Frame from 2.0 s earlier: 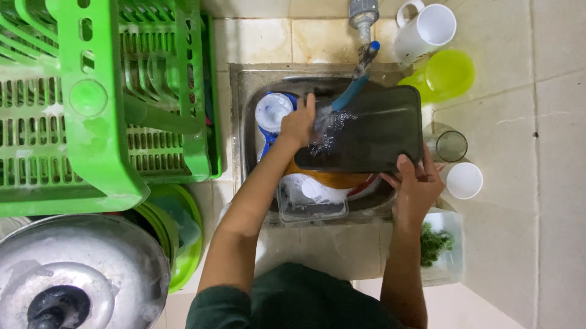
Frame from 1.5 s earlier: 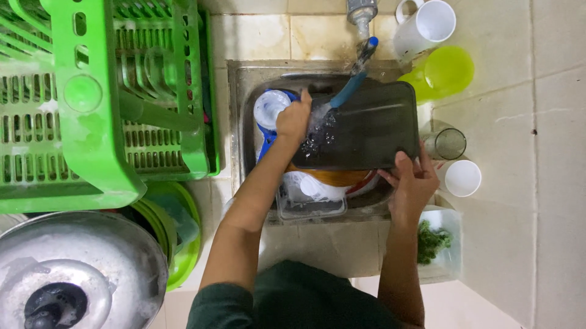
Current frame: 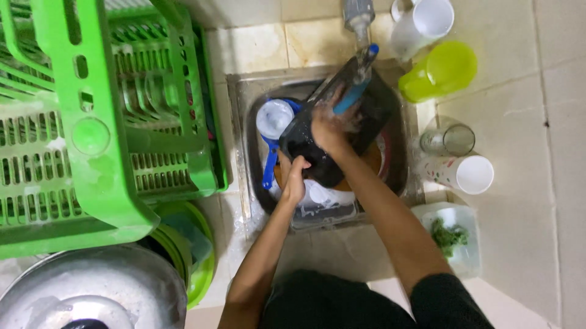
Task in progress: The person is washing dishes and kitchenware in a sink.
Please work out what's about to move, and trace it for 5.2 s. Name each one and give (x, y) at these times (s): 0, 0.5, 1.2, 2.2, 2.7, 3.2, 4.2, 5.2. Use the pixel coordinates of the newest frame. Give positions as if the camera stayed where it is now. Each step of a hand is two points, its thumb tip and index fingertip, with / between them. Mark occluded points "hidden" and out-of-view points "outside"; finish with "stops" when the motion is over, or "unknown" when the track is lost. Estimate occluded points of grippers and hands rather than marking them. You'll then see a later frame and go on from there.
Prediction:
black rectangular baking pan: (339, 123) (334, 132) (329, 131) (358, 129) (313, 131) (294, 130) (347, 123) (360, 139)
left hand: (304, 158)/(285, 141) (295, 161)/(284, 143) (291, 163)/(284, 142) (301, 126)/(321, 133) (277, 147)/(264, 129) (301, 160)/(249, 117) (294, 130)/(288, 124) (303, 107)/(315, 113)
right hand: (310, 115)/(331, 97) (312, 140)/(312, 119) (314, 151)/(319, 124) (415, 138)/(420, 100) (365, 137)/(359, 135) (329, 102)/(318, 110) (395, 145)/(403, 127) (407, 158)/(409, 146)

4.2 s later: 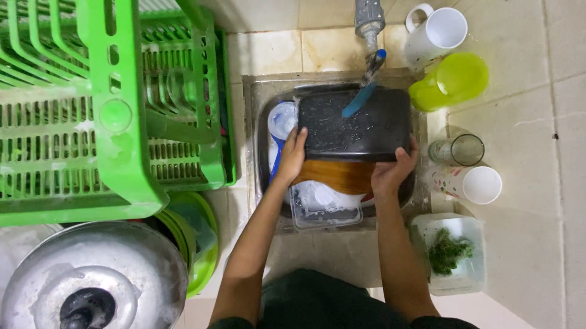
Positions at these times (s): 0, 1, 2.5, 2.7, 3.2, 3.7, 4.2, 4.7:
black rectangular baking pan: (353, 124) (366, 142) (283, 143) (287, 145) (279, 162) (333, 134) (362, 141) (377, 141)
left hand: (302, 129)/(297, 123) (312, 108)/(324, 115) (222, 129)/(246, 153) (218, 131)/(239, 161) (204, 148)/(221, 177) (295, 147)/(287, 130) (317, 136)/(297, 114) (328, 131)/(317, 126)
right hand: (399, 148)/(408, 132) (411, 163)/(414, 152) (332, 98)/(319, 110) (328, 94)/(313, 107) (335, 113)/(319, 117) (386, 144)/(381, 140) (397, 174)/(420, 138) (423, 175)/(443, 145)

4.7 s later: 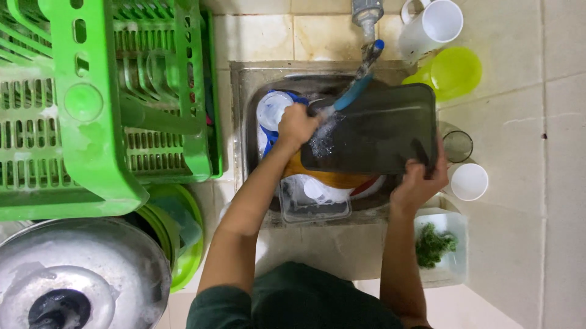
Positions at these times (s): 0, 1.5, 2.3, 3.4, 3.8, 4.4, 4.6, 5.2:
black rectangular baking pan: (369, 129) (327, 135) (331, 135) (306, 139) (289, 138) (292, 131) (301, 141) (325, 147)
left hand: (319, 118)/(308, 113) (292, 163)/(277, 143) (278, 147)/(279, 142) (276, 160)/(255, 122) (287, 159)/(233, 112) (304, 170)/(246, 104) (300, 190)/(268, 116) (277, 177)/(312, 173)
right hand: (414, 163)/(435, 133) (300, 138)/(316, 108) (380, 120)/(395, 97) (351, 136)/(348, 131) (342, 106)/(329, 106) (337, 103)/(310, 105) (330, 104)/(309, 106) (378, 108)/(364, 107)

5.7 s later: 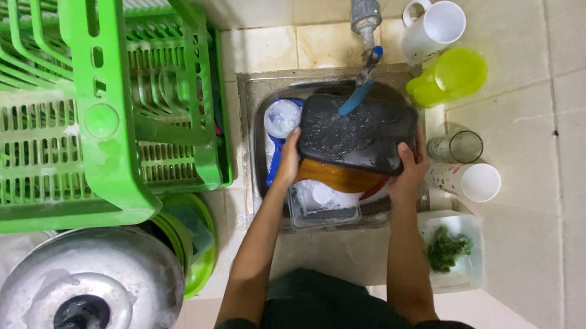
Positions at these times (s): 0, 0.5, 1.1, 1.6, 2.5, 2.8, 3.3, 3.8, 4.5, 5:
black rectangular baking pan: (357, 134) (372, 136) (343, 134) (276, 145) (355, 130) (361, 131) (330, 143) (341, 134) (288, 144) (289, 150)
left hand: (295, 130)/(299, 121) (314, 112)/(326, 112) (286, 117)/(298, 118) (219, 140)/(240, 156) (302, 133)/(299, 115) (303, 127)/(320, 131) (284, 159)/(273, 137) (286, 147)/(302, 147) (278, 165)/(228, 126) (300, 201)/(257, 160)
right hand: (400, 146)/(410, 125) (413, 156)/(418, 136) (393, 142)/(383, 136) (336, 110)/(316, 116) (389, 165)/(412, 126) (398, 154)/(425, 125) (378, 152)/(374, 137) (393, 149)/(398, 114) (337, 115)/(326, 112) (324, 103)/(307, 107)

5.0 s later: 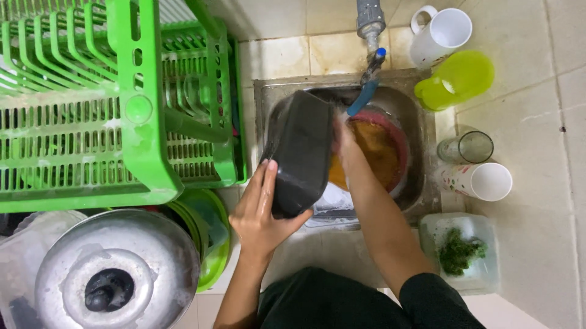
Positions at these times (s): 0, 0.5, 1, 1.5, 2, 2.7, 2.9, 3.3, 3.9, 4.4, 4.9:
black rectangular baking pan: (300, 154) (278, 146) (334, 144) (148, 32) outside outside outside outside hidden hidden hidden
round wooden cutting board: (370, 155) (370, 155) (370, 155) (370, 155) (370, 155) (370, 155) (370, 155) (306, 137) (306, 141) (309, 130) (320, 122)
left hand: (310, 202)/(270, 160) (295, 210)/(234, 187) (292, 234)/(308, 221) outside outside outside outside outside/(103, 320) (280, 172)/(267, 152) (286, 173)/(269, 149) (296, 170)/(278, 148)
right hand: (336, 108)/(318, 112) (339, 150)/(342, 146) (331, 206)/(356, 154) (140, 175)/(68, 99) outside outside (144, 145)/(155, 122) (286, 165)/(308, 126) (291, 164)/(296, 143) (293, 128)/(302, 100) (289, 114)/(302, 85)

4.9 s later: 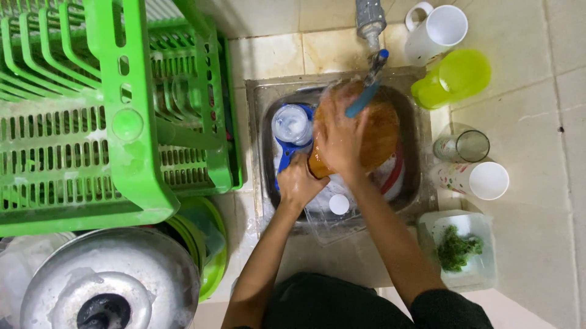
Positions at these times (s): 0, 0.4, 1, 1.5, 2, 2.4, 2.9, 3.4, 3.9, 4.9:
round wooden cutting board: (355, 131) (360, 135) (362, 134) (371, 144) (369, 138) (350, 136) (341, 138) (351, 137) (355, 138) (336, 147)
left hand: (328, 178)/(309, 157) (327, 182)/(309, 161) (328, 182)/(310, 163) (380, 146)/(364, 112) (332, 148)/(313, 161) (311, 149)/(308, 169) (303, 154)/(304, 176) (307, 152)/(308, 174) (309, 156)/(310, 177) (289, 166)/(291, 185)
right hand: (321, 122)/(335, 93) (325, 130)/(337, 102) (368, 138)/(405, 115) (406, 148)/(407, 144) (408, 142)/(410, 140) (323, 148)/(338, 120) (328, 126)/(337, 97) (339, 113)/(361, 85) (325, 126)/(342, 100) (351, 85)/(356, 65)

